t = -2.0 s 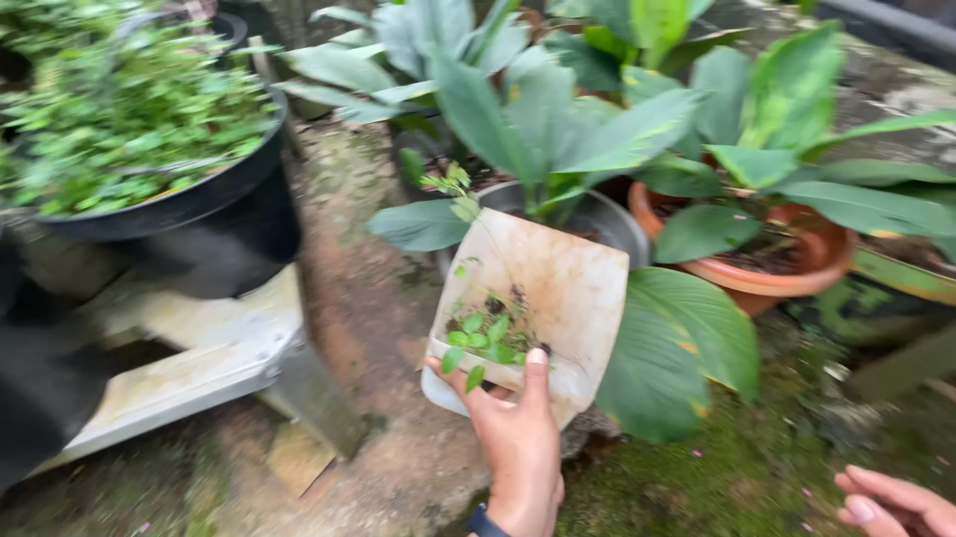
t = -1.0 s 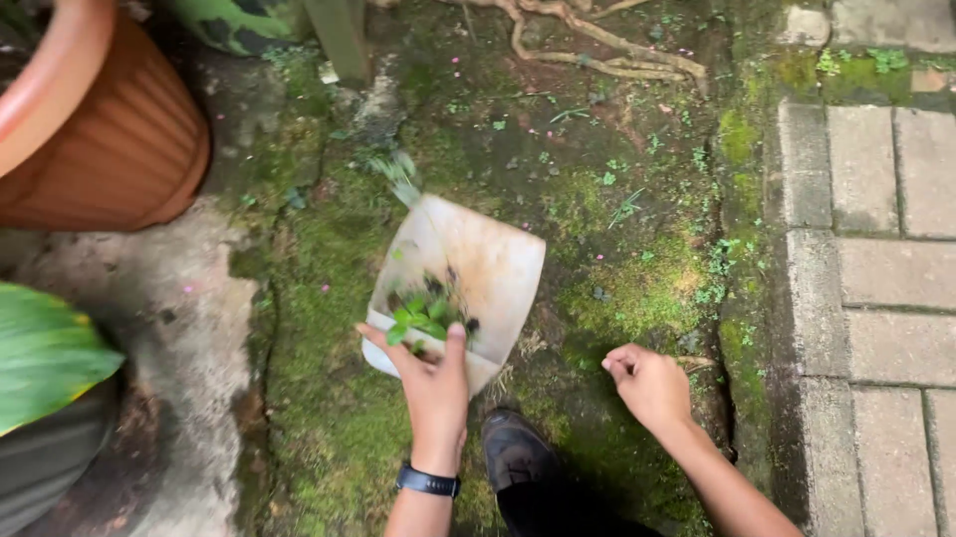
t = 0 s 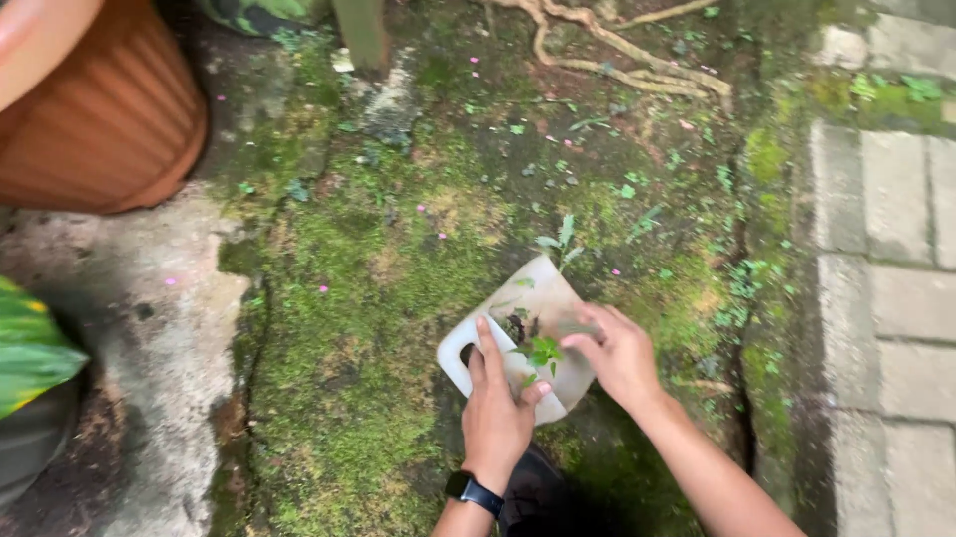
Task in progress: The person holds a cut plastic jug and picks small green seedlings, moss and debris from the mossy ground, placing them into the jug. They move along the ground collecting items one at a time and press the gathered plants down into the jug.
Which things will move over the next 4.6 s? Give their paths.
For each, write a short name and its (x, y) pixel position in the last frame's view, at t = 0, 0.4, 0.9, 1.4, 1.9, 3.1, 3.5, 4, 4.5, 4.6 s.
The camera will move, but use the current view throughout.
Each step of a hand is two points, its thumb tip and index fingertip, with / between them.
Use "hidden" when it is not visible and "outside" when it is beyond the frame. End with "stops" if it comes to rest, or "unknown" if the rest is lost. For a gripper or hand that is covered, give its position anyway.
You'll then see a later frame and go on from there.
right hand: (582, 320)/(583, 308) (715, 353)/(724, 344) (714, 372)/(708, 368) (752, 314)/(745, 288) (732, 306)/(738, 306) (730, 288)/(724, 282) (737, 292)/(742, 289) (623, 302)/(615, 299) (597, 336)/(570, 307) (584, 342)/(560, 322)

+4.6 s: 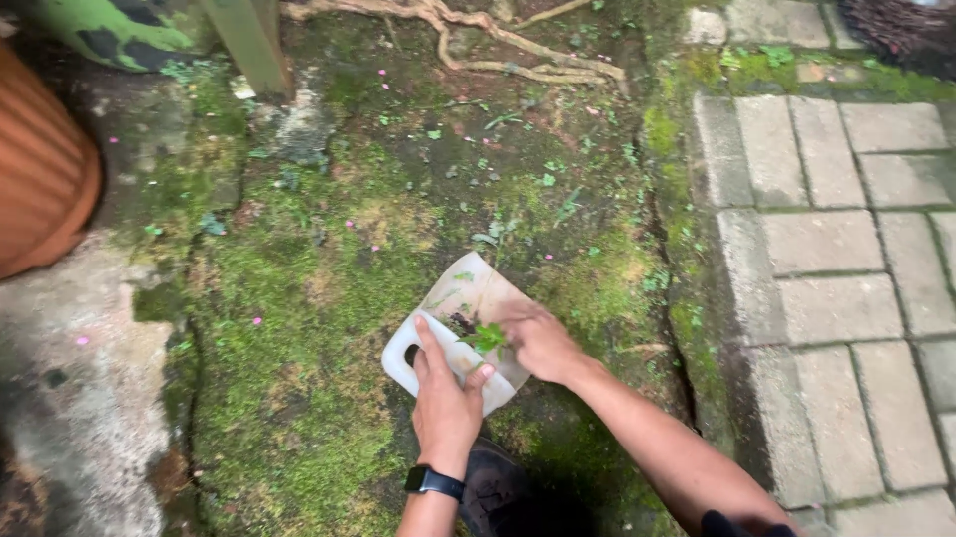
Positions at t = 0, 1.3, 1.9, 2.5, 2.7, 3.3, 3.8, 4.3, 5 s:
cut white plastic jug: (463, 328) (472, 335) (473, 337) (474, 340) (475, 340) (474, 344) (477, 335) (484, 344) (485, 328)
bunch of leafy weeds and moss: (478, 333) (480, 338) (480, 341) (481, 342) (482, 345) (483, 348) (482, 348) (485, 363) (488, 337)
left hand: (491, 368)/(408, 318) (490, 372)/(409, 322) (492, 375)/(410, 325) (492, 376)/(411, 325) (491, 377)/(409, 325) (492, 380)/(410, 328) (492, 381)/(412, 333) (463, 372)/(423, 355) (503, 374)/(420, 322)
right hand: (526, 331)/(501, 316) (663, 309)/(662, 311) (663, 299)/(662, 300) (697, 273)/(702, 270) (694, 252)/(699, 247) (597, 324)/(553, 304) (622, 212)/(613, 211) (631, 171)/(634, 167) (546, 257)/(535, 259)

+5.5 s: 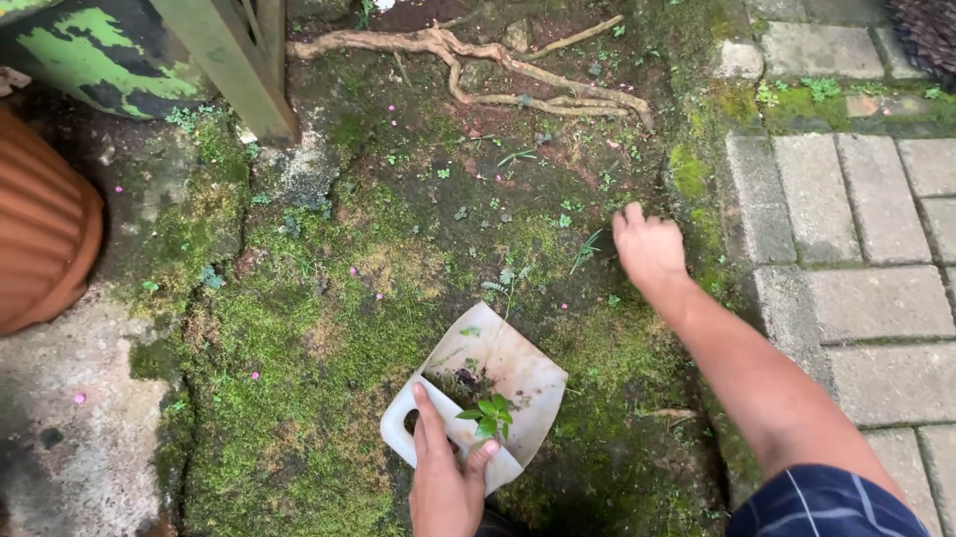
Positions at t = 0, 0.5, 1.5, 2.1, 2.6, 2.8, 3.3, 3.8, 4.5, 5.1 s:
right hand: (637, 236)/(631, 226) (643, 227)/(645, 219) (592, 248)/(586, 247) (549, 335)/(537, 338) (610, 307)/(607, 306) (613, 299)/(614, 293) (607, 263)/(613, 257) (605, 251)/(592, 240) (589, 261)/(579, 254) (547, 322)/(541, 318)

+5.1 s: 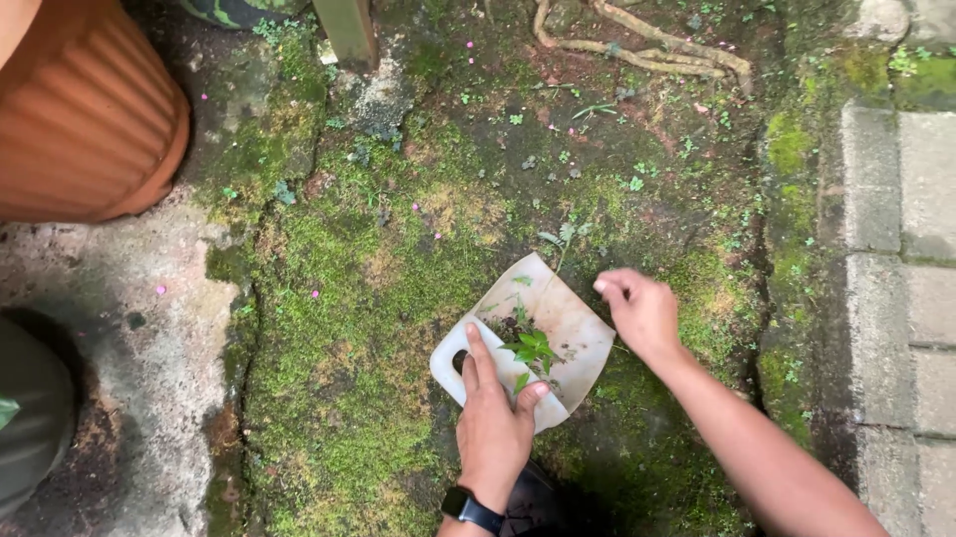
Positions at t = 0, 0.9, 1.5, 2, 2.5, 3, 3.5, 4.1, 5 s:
cut white plastic jug: (524, 340) (523, 334) (522, 336) (517, 332) (527, 303) (529, 295) stops
bunch of leafy weeds and moss: (527, 343) (525, 344) (525, 340) (528, 336) (533, 302) stops
left hand: (545, 386)/(456, 321) (539, 383)/(452, 323) (540, 382)/(453, 321) (538, 374)/(453, 316) (541, 338)/(462, 287) stops
right hand: (601, 291)/(595, 285) (624, 227)/(621, 227) (607, 245)/(603, 245) (558, 336)/(549, 322) (641, 206)/(641, 196) (664, 170)/(658, 169) (638, 163)/(634, 162) (599, 210)/(592, 208) (621, 188)/(623, 177)

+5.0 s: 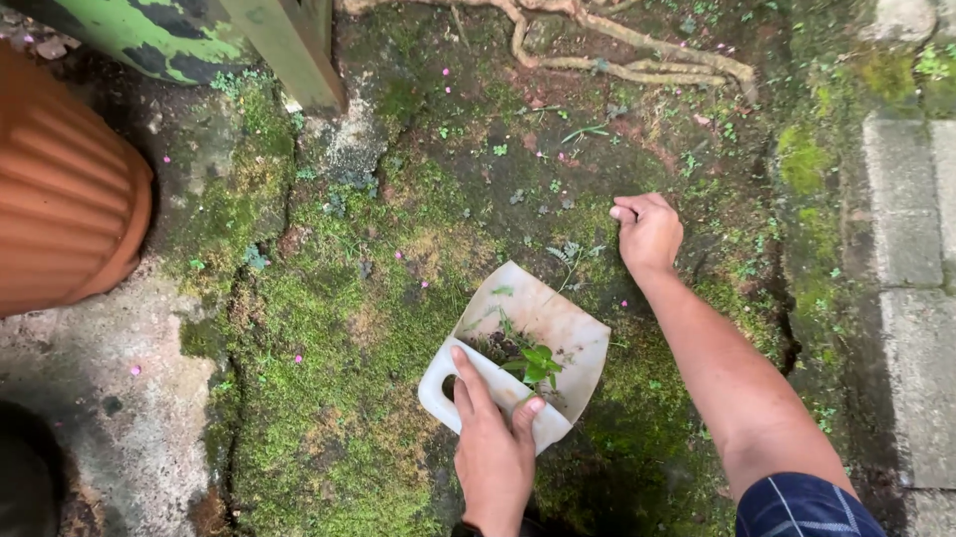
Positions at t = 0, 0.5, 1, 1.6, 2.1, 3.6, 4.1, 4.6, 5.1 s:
cut white plastic jug: (515, 355) (516, 352) (505, 358) (495, 356) (495, 352) (493, 352) (488, 353) (483, 360) (483, 364)
bunch of leafy weeds and moss: (524, 359) (526, 353) (516, 360) (501, 358) (502, 355) (504, 355) (507, 354) (491, 357) (493, 360)
left hand: (538, 398)/(443, 348) (540, 396)/(447, 345) (534, 398)/(437, 360) (517, 396)/(426, 356) (521, 394)/(427, 356) (522, 394)/(427, 355) (519, 393)/(429, 352) (508, 398)/(412, 366) (506, 400)/(409, 364)
right hand: (616, 213)/(617, 201) (606, 221)/(600, 222) (581, 269)/(574, 239) (557, 270)/(554, 261) (570, 191)/(561, 193) (523, 198)/(513, 195) (543, 347)/(526, 321) (535, 233)/(532, 230) (568, 251)/(570, 239)

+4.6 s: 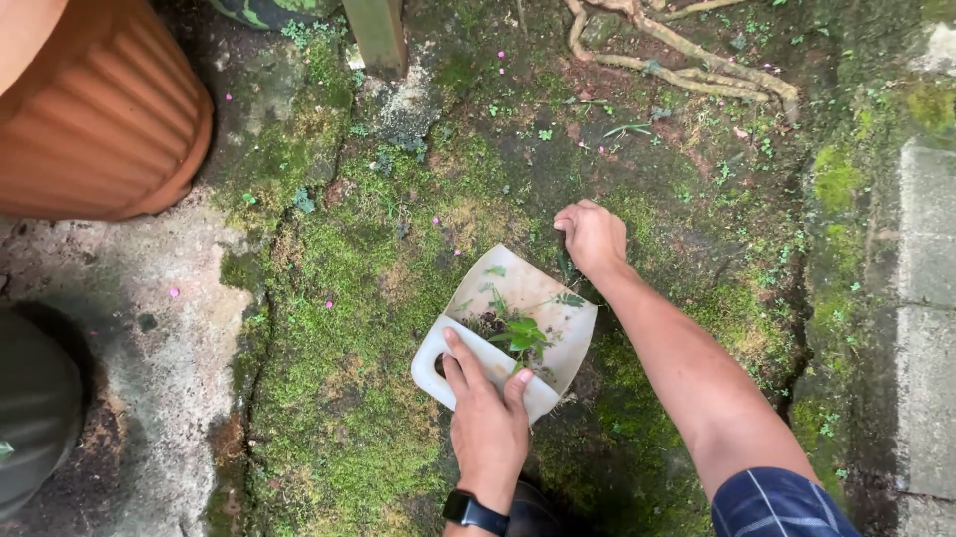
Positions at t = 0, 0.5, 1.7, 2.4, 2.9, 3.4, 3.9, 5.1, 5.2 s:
cut white plastic jug: (505, 331) (504, 335) (470, 287) (500, 178) (484, 235) (368, 277) (362, 318) (359, 336) (357, 336)
bunch of leafy weeds and moss: (512, 330) (514, 332) (457, 324) (490, 222) (506, 266) (368, 297) (355, 324) (349, 341) (345, 338)
left hand: (524, 370)/(436, 329) (523, 372)/(433, 327) (459, 379)/(362, 348) (491, 251)/(413, 263) (492, 285)/(415, 273) (349, 298)/(264, 289) (372, 340)/(264, 311) (380, 358)/(253, 356) (380, 357)/(252, 357)
right hand: (561, 223)/(558, 220) (592, 243)/(595, 232) (484, 326)/(460, 312) (537, 200)/(540, 162) (488, 225)/(494, 191) (553, 208)/(546, 209) (469, 241)/(496, 248) (405, 250)/(367, 236) (408, 250)/(377, 242)

